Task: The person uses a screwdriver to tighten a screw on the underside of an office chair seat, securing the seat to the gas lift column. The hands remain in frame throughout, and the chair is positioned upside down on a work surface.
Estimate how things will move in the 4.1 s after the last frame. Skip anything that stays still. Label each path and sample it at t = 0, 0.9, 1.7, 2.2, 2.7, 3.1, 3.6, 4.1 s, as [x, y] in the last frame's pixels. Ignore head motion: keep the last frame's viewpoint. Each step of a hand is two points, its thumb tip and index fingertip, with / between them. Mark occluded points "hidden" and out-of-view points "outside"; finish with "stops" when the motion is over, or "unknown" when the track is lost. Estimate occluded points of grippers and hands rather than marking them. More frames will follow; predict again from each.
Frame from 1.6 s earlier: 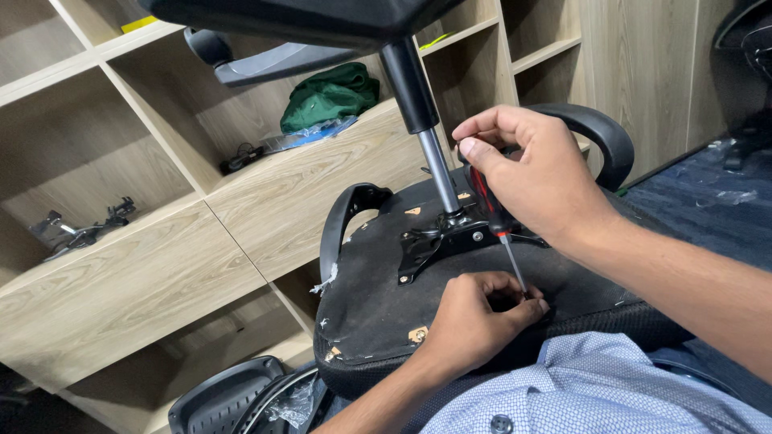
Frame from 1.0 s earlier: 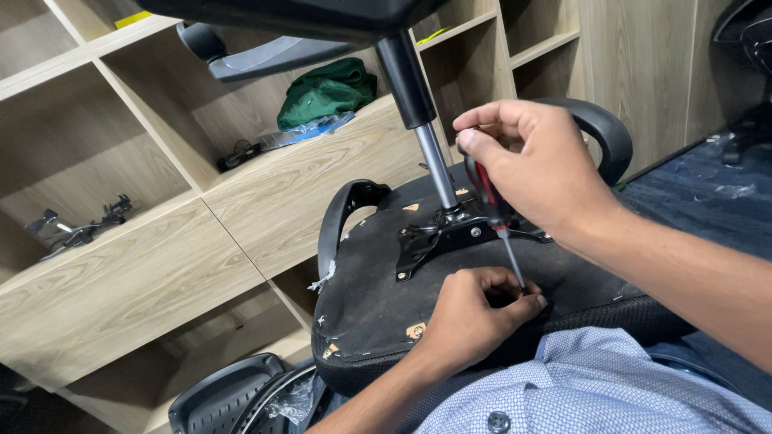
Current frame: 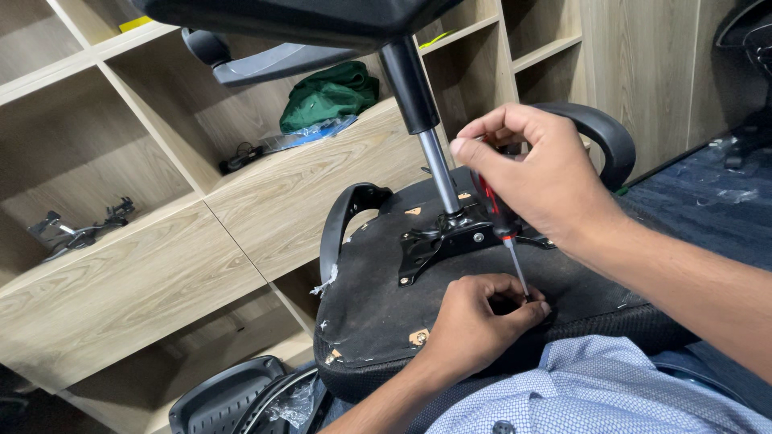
right hand: [460, 147]/[457, 144] [457, 153]/[457, 143] [466, 143]/[458, 135] [456, 156]/[464, 145] [468, 153]/[461, 147] [460, 157]/[454, 150] [465, 163]/[469, 159] [468, 151]/[462, 153]

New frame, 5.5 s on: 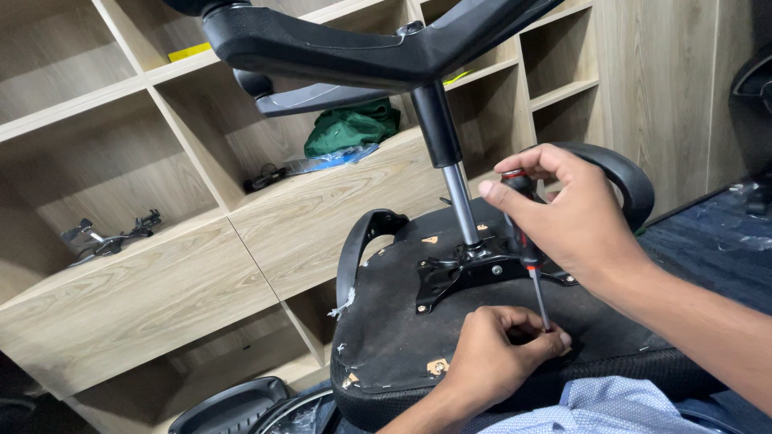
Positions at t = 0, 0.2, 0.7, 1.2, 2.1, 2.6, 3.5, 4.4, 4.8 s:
right hand: [491, 191]/[498, 176] [505, 187]/[499, 175] [495, 190]/[504, 173] [488, 185]/[488, 176] [488, 185]/[483, 177] [479, 189]/[488, 178] [488, 179]/[479, 176] [492, 178]/[481, 175] [488, 185]/[483, 184]

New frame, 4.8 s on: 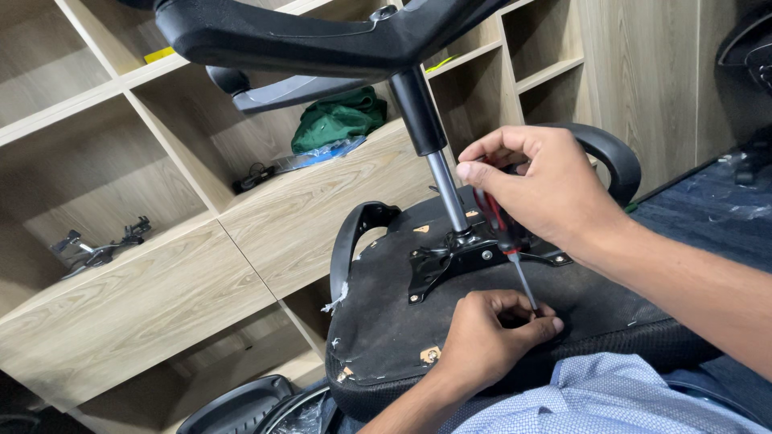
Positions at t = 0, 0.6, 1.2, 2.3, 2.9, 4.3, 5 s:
right hand: [468, 173]/[463, 172] [465, 172]/[466, 166] [460, 177]/[456, 176] [483, 158]/[468, 157] [475, 165]/[466, 151] [474, 165]/[467, 159] [471, 167]/[462, 160]

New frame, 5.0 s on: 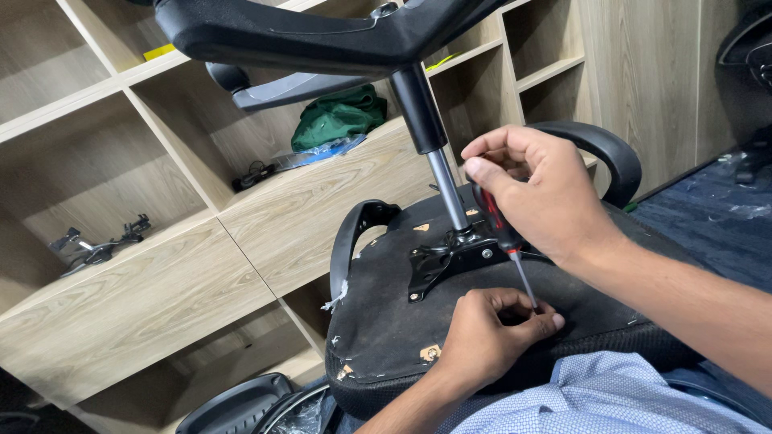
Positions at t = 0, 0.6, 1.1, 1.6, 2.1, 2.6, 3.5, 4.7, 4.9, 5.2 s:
right hand: [471, 165]/[461, 158] [457, 180]/[455, 173] [463, 168]/[458, 164] [470, 163]/[457, 160] [462, 175]/[456, 168] [452, 172]/[460, 163] [465, 167]/[459, 155] [457, 175]/[465, 165] [457, 178]/[463, 172] [476, 157]/[465, 159]

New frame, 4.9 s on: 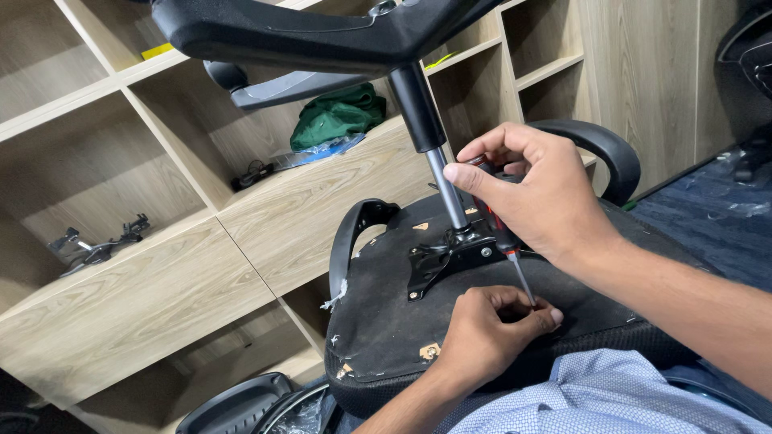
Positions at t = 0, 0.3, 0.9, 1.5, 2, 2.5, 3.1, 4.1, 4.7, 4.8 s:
right hand: [456, 177]/[462, 170] [475, 155]/[465, 157] [452, 178]/[456, 180] [457, 164]/[468, 159] [481, 155]/[473, 158] [471, 168]/[468, 161] [471, 165]/[482, 157] [484, 151]/[474, 146] [473, 164]/[471, 160] [480, 155]/[474, 146]

